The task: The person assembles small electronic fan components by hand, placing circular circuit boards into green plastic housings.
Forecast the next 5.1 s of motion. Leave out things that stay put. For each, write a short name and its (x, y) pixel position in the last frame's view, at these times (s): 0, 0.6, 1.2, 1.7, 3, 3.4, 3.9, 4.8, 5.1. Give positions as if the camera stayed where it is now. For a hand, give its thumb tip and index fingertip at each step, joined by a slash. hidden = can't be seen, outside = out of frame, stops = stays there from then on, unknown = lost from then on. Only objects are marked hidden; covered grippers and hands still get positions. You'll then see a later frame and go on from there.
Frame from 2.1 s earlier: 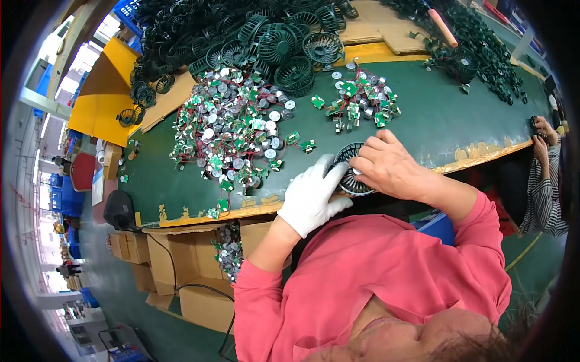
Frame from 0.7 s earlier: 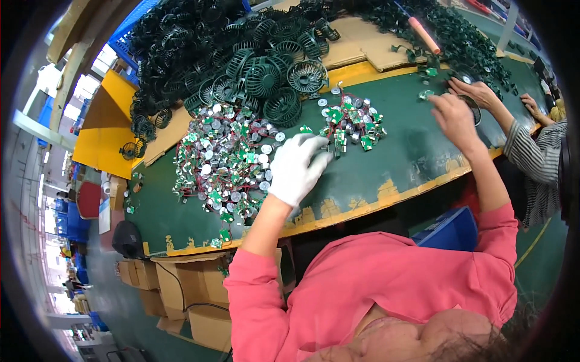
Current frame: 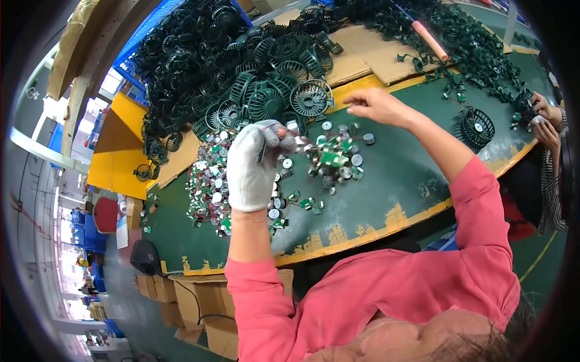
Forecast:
green plastic fan housing: (311, 98) (314, 83) (406, 187) (393, 196) (396, 207) stops
tangled bunch of wired motors: (332, 156) (284, 149) (341, 108) (343, 149) stops
motor with wired circuit board: (290, 132) (246, 88) (302, 75) (339, 71) (373, 283) (388, 276) (367, 266) hidden hidden
motor with wired circuit board: hidden (280, 87) (343, 22) (410, 106) stops
left hand: (251, 129)/(266, 142) (140, 127)/(184, 110) (291, 36)/(315, 42) (325, 57)/(332, 66) (349, 261)/(359, 265) (327, 284)/(332, 281) (377, 274)/(369, 222) (375, 225)/(378, 214) (376, 222)/(381, 211)
right hand: (350, 113)/(345, 104) (342, 88)/(338, 83) (407, 215)/(408, 206) (394, 226)/(396, 218) (364, 257)/(353, 243) (377, 263)/(364, 254) (375, 267)/(368, 252) (395, 214)/(398, 207) (397, 214)/(401, 206)

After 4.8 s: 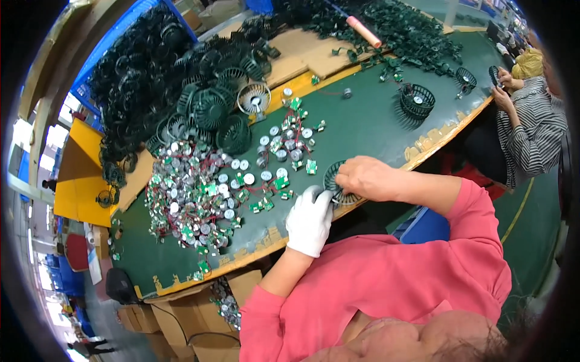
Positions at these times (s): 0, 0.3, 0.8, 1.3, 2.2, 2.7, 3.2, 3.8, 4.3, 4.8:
green plastic fan housing: (343, 182) (344, 180) (344, 179) (367, 141) (387, 68) (378, 69) stops
green plastic fan housing: (254, 99) (254, 99) (254, 99) (254, 99) (254, 99) (254, 99) (257, 96) (312, 211) stops
motor with wired circuit board: hidden hidden (347, 181) (369, 142) (377, 92) (379, 71) stops
motor with wired circuit board: (347, 93) (347, 93) (347, 93) (346, 93) (326, 100) (312, 106) (239, 197) (291, 231) (316, 213) hidden
left hand: (330, 205)/(330, 193) (330, 202)/(332, 190) (295, 182)/(292, 169) (348, 100)/(343, 87) (352, 103)/(344, 98) (317, 112)/(309, 105) (245, 202)/(235, 186) (290, 231)/(280, 211) (318, 235)/(295, 207) (302, 233)/(300, 218)
right hand: (347, 191)/(349, 185) (349, 191)/(352, 183) (354, 204)/(343, 174) (380, 166)/(369, 145) (388, 83)/(386, 78) (313, 90)/(305, 77) (281, 88)/(277, 85) (334, 240)/(325, 229) (319, 223)/(311, 209) (319, 217)/(320, 209)

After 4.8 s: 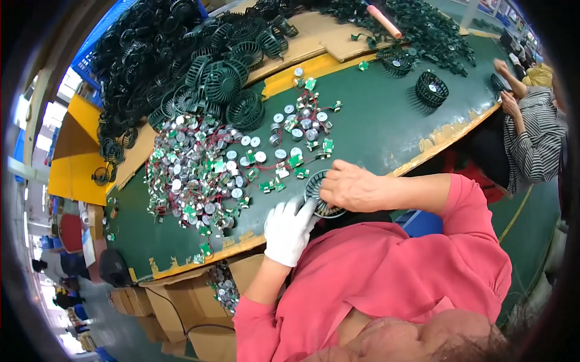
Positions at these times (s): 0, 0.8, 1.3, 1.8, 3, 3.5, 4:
green plastic fan housing: (325, 194) (365, 153) (402, 86) stops
green plastic fan housing: (245, 110) (245, 110) (245, 110) (260, 106) (340, 183) (340, 183) (361, 158)
motor with wired circuit board: hidden hidden (252, 122) (141, 183) (355, 175) hidden hidden
left hand: (314, 217)/(314, 201) (291, 180)/(288, 166) (261, 129)/(258, 126) (187, 199)/(176, 185) (336, 214)/(320, 178) (328, 210)/(327, 192) (298, 179)/(293, 163)
right hand: (333, 202)/(334, 194) (369, 165)/(371, 153) (294, 104)/(285, 95) (289, 112)/(291, 110) (337, 190)/(342, 186) (345, 196)/(347, 186) (365, 171)/(360, 156)

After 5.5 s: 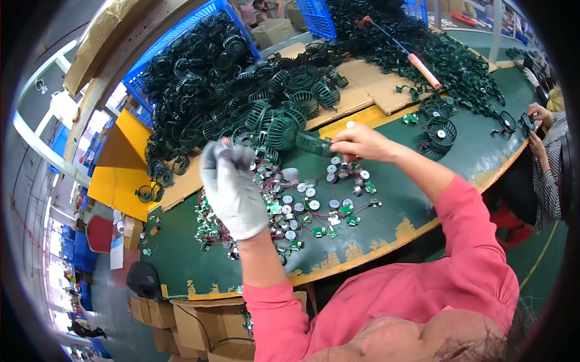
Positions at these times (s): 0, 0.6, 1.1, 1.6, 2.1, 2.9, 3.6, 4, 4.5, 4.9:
green plastic fan housing: (314, 143) (396, 229) (388, 231) (386, 226) (386, 226) (386, 226) (383, 229) (382, 227) (434, 125) (439, 128)
motor with wired circuit board: (227, 150) (351, 174) (337, 174) (309, 194) (301, 197) (360, 250) (382, 232) (405, 198) (427, 157) (439, 129)
left hand: (228, 156)/(225, 144) (345, 168)/(345, 165) (314, 177)/(306, 162) (301, 189)/(297, 178) (297, 194)/(294, 184) (358, 247)/(345, 225) (370, 251)/(370, 238) (367, 248)/(368, 239) (335, 189)/(332, 182) (336, 192)/(330, 184)
right hand: (330, 151)/(333, 154) (398, 218)/(395, 216) (390, 217)/(380, 219) (379, 209)/(373, 207) (345, 202)/(339, 197) (366, 262)/(353, 238) (387, 237)/(388, 229) (384, 238)/(385, 231) (436, 136)/(437, 127) (378, 133)/(377, 124)

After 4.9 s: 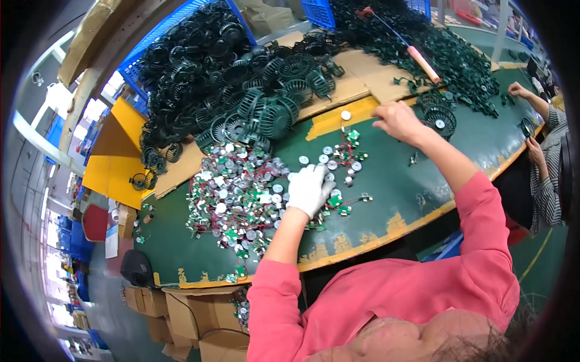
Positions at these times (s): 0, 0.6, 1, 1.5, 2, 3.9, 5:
green plastic fan housing: (319, 82) (325, 82) (343, 95) (372, 236) (365, 229) (365, 229) hidden
green plastic fan housing: hidden (305, 92) (328, 113) (331, 125) (331, 125) (329, 122) (362, 227)
motor with wired circuit board: (328, 177) (286, 179) (298, 174) (329, 243) (350, 244) (368, 233) hidden
motor with wired circuit board: hidden hidden hidden hidden hidden (310, 160) (205, 191)
left hand: (331, 181)/(325, 173) (278, 173)/(270, 165) (295, 173)/(294, 160) (333, 247)/(331, 233) (352, 246)/(342, 219) (313, 161)/(302, 158) (212, 187)/(202, 183)
right hand: (377, 123)/(376, 114) (334, 100)/(336, 91) (352, 113)/(355, 108) (393, 229)/(388, 226) (361, 253)/(351, 229) (340, 132)/(341, 127) (366, 262)/(360, 243)

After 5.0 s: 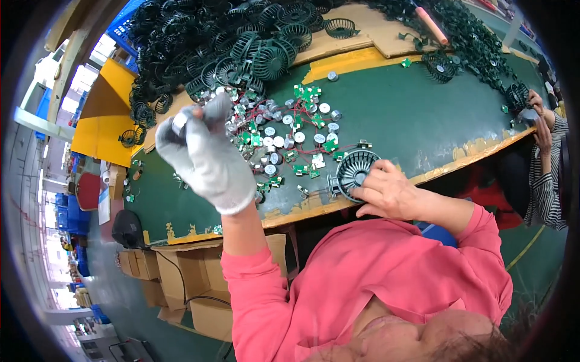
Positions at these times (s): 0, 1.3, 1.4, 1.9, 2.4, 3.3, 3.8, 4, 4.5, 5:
green plastic fan housing: (359, 174) (357, 176) (357, 177) (359, 175) (388, 153) (388, 153) (388, 153) (388, 153) hidden hidden
green plastic fan housing: (340, 28) (340, 28) (340, 28) (340, 28) (340, 28) (370, 46) (400, 91) (408, 94) (390, 147) (390, 145)
motor with wired circuit board: (181, 122) (358, 180) (358, 179) (359, 178) (388, 154) (388, 154) (388, 154) (388, 154) hidden hidden
motor with wired circuit board: hidden hidden hidden hidden (268, 117) (197, 56) (300, 74) (289, 53) (274, 123) (376, 183)
left hand: (190, 119)/(180, 116) (342, 199)/(344, 185) (343, 200)/(344, 185) (295, 146)/(288, 136) (268, 120)/(267, 114) (187, 60)/(180, 42) (304, 76)/(298, 75) (291, 61)/(280, 50) (277, 124)/(274, 111) (383, 180)/(364, 145)
right hand: (361, 215)/(355, 194) (364, 184)/(368, 179) (364, 185)/(366, 178) (365, 187)/(359, 171) (383, 108)/(380, 92) (373, 65)/(376, 59) (408, 114)/(409, 104) (409, 115)/(411, 110) (388, 180)/(389, 165) (379, 193)/(373, 169)

